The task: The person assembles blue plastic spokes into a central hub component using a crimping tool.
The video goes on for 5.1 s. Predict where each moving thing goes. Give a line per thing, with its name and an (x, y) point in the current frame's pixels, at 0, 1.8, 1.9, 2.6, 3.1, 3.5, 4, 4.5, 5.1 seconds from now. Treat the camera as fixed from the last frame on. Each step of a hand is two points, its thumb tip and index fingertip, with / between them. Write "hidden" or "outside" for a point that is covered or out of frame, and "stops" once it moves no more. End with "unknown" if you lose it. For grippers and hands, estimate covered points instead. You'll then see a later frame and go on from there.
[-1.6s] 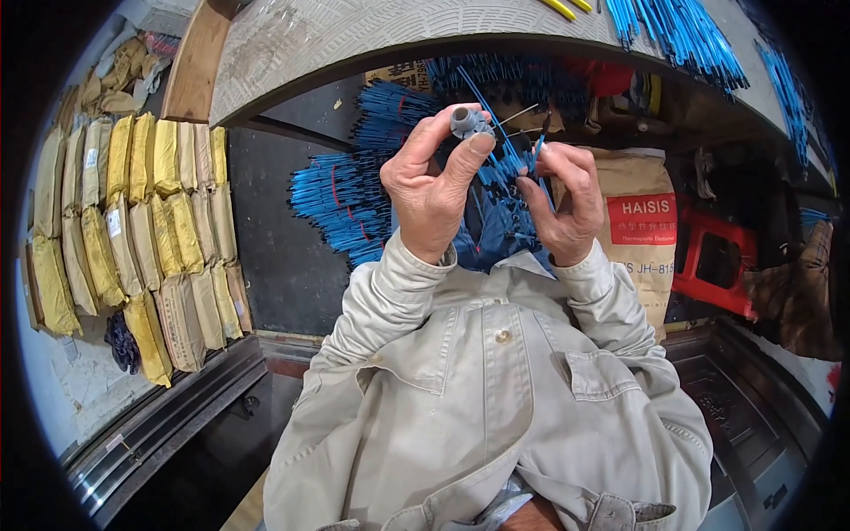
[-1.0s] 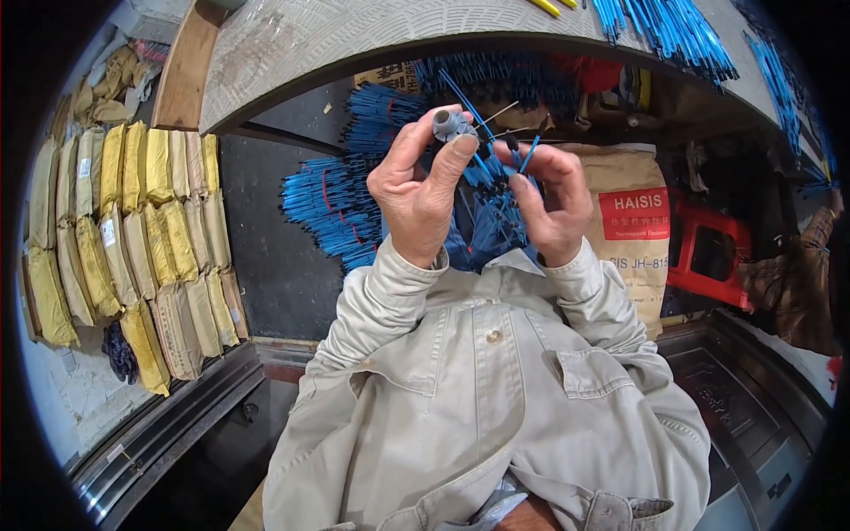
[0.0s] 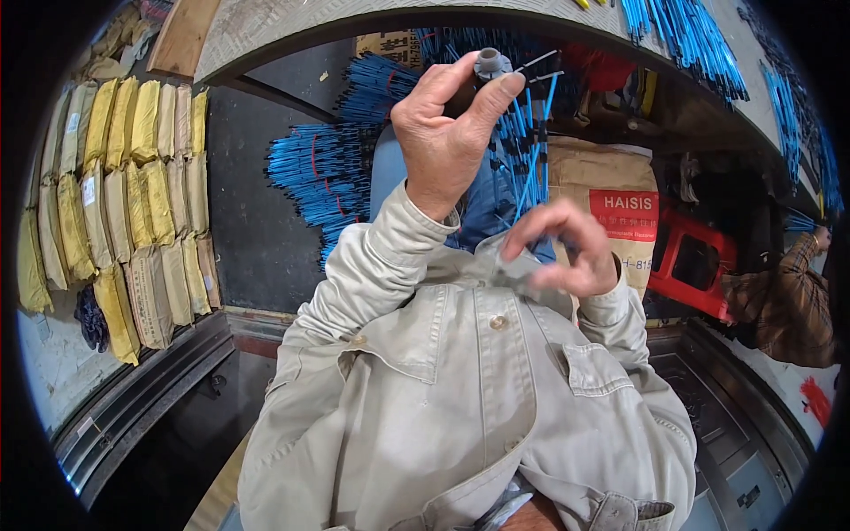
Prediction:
blue spoke assembly with grey hub: (515, 133) (495, 153) (495, 151) (502, 145) (491, 146) (476, 151) (475, 153) (485, 153) (506, 177)
left hand: (515, 89)/(492, 64) (487, 112)/(469, 84) (486, 112)/(469, 84) (497, 108)/(477, 81) (475, 112)/(460, 75) (451, 121)/(440, 83) (448, 130)/(444, 88) (481, 135)/(479, 89) (522, 188)/(505, 131)
right hand: (541, 248)/(532, 225) (532, 125)/(538, 109) (533, 125)/(538, 108) (537, 123)/(545, 104) (513, 143)/(523, 114) (488, 157)/(492, 112) (489, 157)/(482, 112) (501, 166)/(509, 122) (514, 201)/(518, 153)

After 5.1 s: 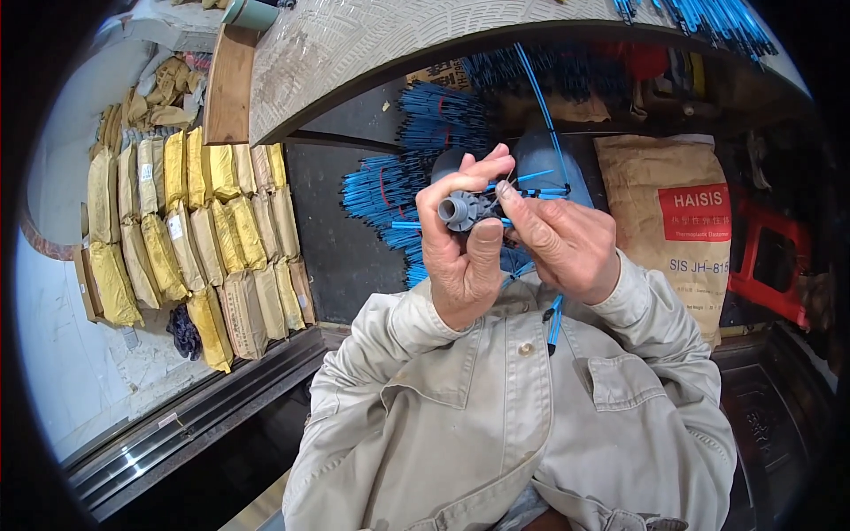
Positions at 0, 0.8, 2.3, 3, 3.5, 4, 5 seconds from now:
blue spoke assembly with grey hub: (494, 215) (491, 235) (481, 293) (408, 246) (386, 227) (389, 235) (380, 240)
yellow-handled pliers: outside outside outside outside outside (460, 200) (450, 204)
left hand: (488, 232)/(479, 174) (475, 252)/(469, 195) (510, 295)/(503, 281) (425, 271)/(402, 254) (415, 220)/(385, 209) (419, 219)/(379, 211) (414, 230)/(374, 219)
right hand: (526, 230)/(505, 188) (523, 223)/(507, 216) (504, 117)/(495, 133) (414, 208)/(415, 218) outside (508, 184)/(459, 161) (480, 175)/(460, 170)

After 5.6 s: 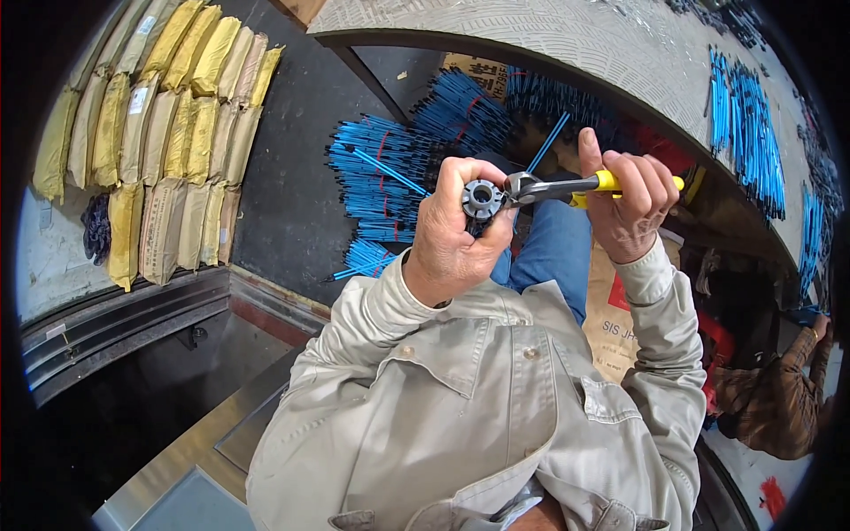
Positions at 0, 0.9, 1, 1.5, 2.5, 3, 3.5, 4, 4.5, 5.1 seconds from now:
blue spoke assembly with grey hub: (481, 203) (486, 242) (491, 257) (479, 210) (524, 244) (531, 245) (525, 253) (516, 241) (526, 228) (524, 235)
yellow-handled pliers: (578, 189) (565, 278) (578, 307) (584, 337) (597, 273) (600, 272) (594, 300) (591, 282) (595, 249) (591, 288)
left hand: (510, 211)/(496, 173) (521, 312)/(540, 228) (505, 307)/(531, 229) (516, 287)/(524, 181) (558, 312)/(572, 237) (560, 310)/(575, 238) (537, 328)/(578, 257) (536, 309)/(561, 235) (560, 290)/(574, 223) (523, 323)/(566, 236)
right hand: (582, 150)/(600, 148) (610, 289)/(609, 253) (624, 292)/(605, 287) (572, 362)/(568, 355) (618, 312)/(595, 265) (622, 312)/(597, 268) (654, 354)/(610, 319) (631, 339)/(608, 275) (622, 271)/(624, 242) (644, 337)/(624, 350)

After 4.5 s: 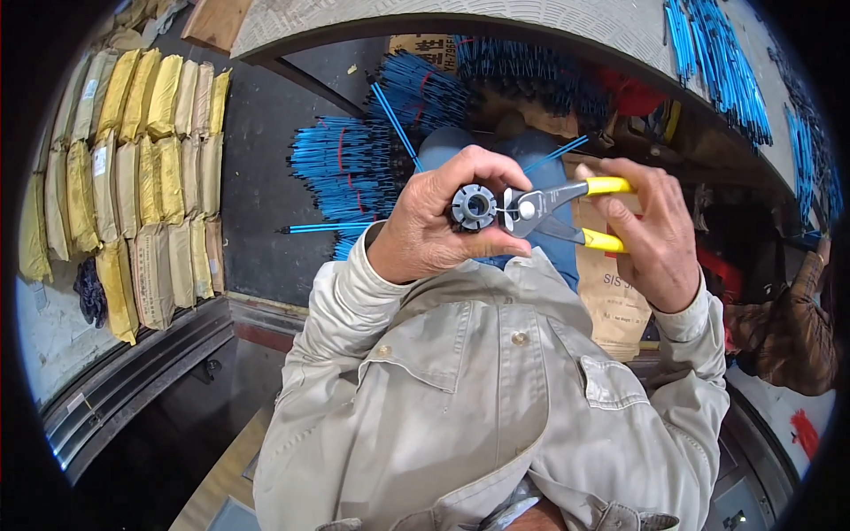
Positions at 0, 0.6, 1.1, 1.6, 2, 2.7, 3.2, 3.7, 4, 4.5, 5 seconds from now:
blue spoke assembly with grey hub: (473, 207) (470, 216) (439, 210) (412, 232) (407, 222) (412, 268) (408, 249) (413, 236) (410, 227) (416, 216) (411, 212)
yellow-handled pliers: (560, 212) (563, 255) (558, 157) (517, 205) (524, 194) (520, 278) (529, 262) (529, 247) (516, 230) (512, 213) (538, 206)
left hand: (526, 267)/(526, 191) (483, 313)/(521, 206) (471, 305)/(488, 150) (462, 222)/(442, 199) (466, 228)/(446, 205) (459, 332)/(470, 234) (464, 311)/(472, 229) (468, 297)/(474, 211) (476, 283)/(469, 204) (485, 270)/(459, 190) (474, 265)/(456, 193)
right hand: (599, 230)/(594, 198) (629, 306)/(613, 318) (527, 218)/(512, 237) (547, 196)/(534, 160) (548, 150)/(529, 138) (594, 315)/(556, 282) (610, 300)/(556, 253) (608, 292)/(560, 235) (585, 257)/(554, 208) (538, 238)/(553, 211) (568, 256)/(584, 225)

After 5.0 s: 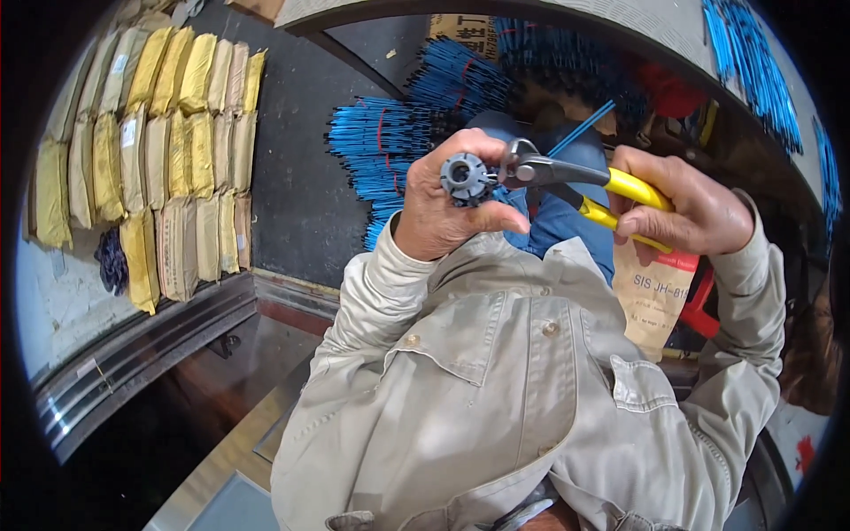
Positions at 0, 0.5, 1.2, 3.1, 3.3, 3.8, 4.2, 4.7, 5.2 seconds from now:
blue spoke assembly with grey hub: (466, 179) (455, 171) (519, 183) (457, 175) (469, 198) (476, 196) (514, 148) (497, 225) (508, 229)
yellow-handled pliers: (591, 186) (539, 196) (641, 183) outside stops
left hand: (528, 238)/(512, 164) (518, 234)/(501, 154) (546, 244)/(562, 159) (303, 178)/(338, 143) (367, 162)/(401, 144) (426, 179)/(453, 140) (476, 125)/(500, 106) (462, 238)/(483, 201) (439, 274)/(480, 238)
right hand: (620, 237)/(635, 208) (560, 215)/(568, 199) (678, 205)/(685, 178) (502, 183)/(494, 108) (473, 197)/(449, 145) (483, 219)/(489, 196) (521, 125)/(520, 117) (495, 209)/(506, 201) (501, 203)/(512, 193)

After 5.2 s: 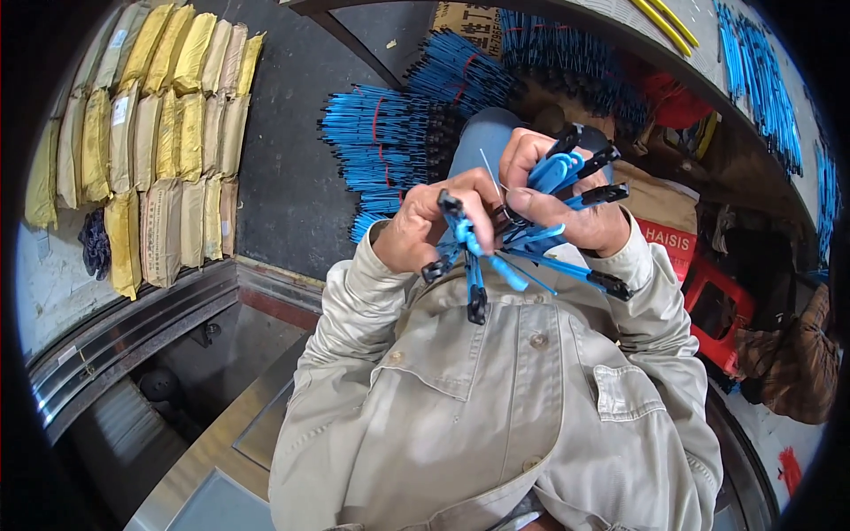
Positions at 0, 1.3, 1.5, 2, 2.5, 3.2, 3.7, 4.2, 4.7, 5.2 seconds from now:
blue spoke assembly with grey hub: (515, 228) (495, 247) (512, 238) (504, 259) (505, 234) (493, 157) (493, 154) (493, 151) (492, 148) (506, 168)
left hand: (443, 273)/(483, 236) (440, 271)/(462, 239) (466, 233)/(481, 211) (496, 255)/(490, 247) (489, 249)/(476, 241) (484, 159)/(497, 134) (475, 161)/(494, 140) (472, 160)/(496, 140) (477, 159)/(499, 137) (490, 185)/(515, 160)
right hand: (510, 201)/(521, 190) (519, 218)/(531, 211) (536, 202)/(542, 198) (507, 242)/(522, 230) (522, 199)/(531, 197) (586, 113)/(544, 48) outside unknown

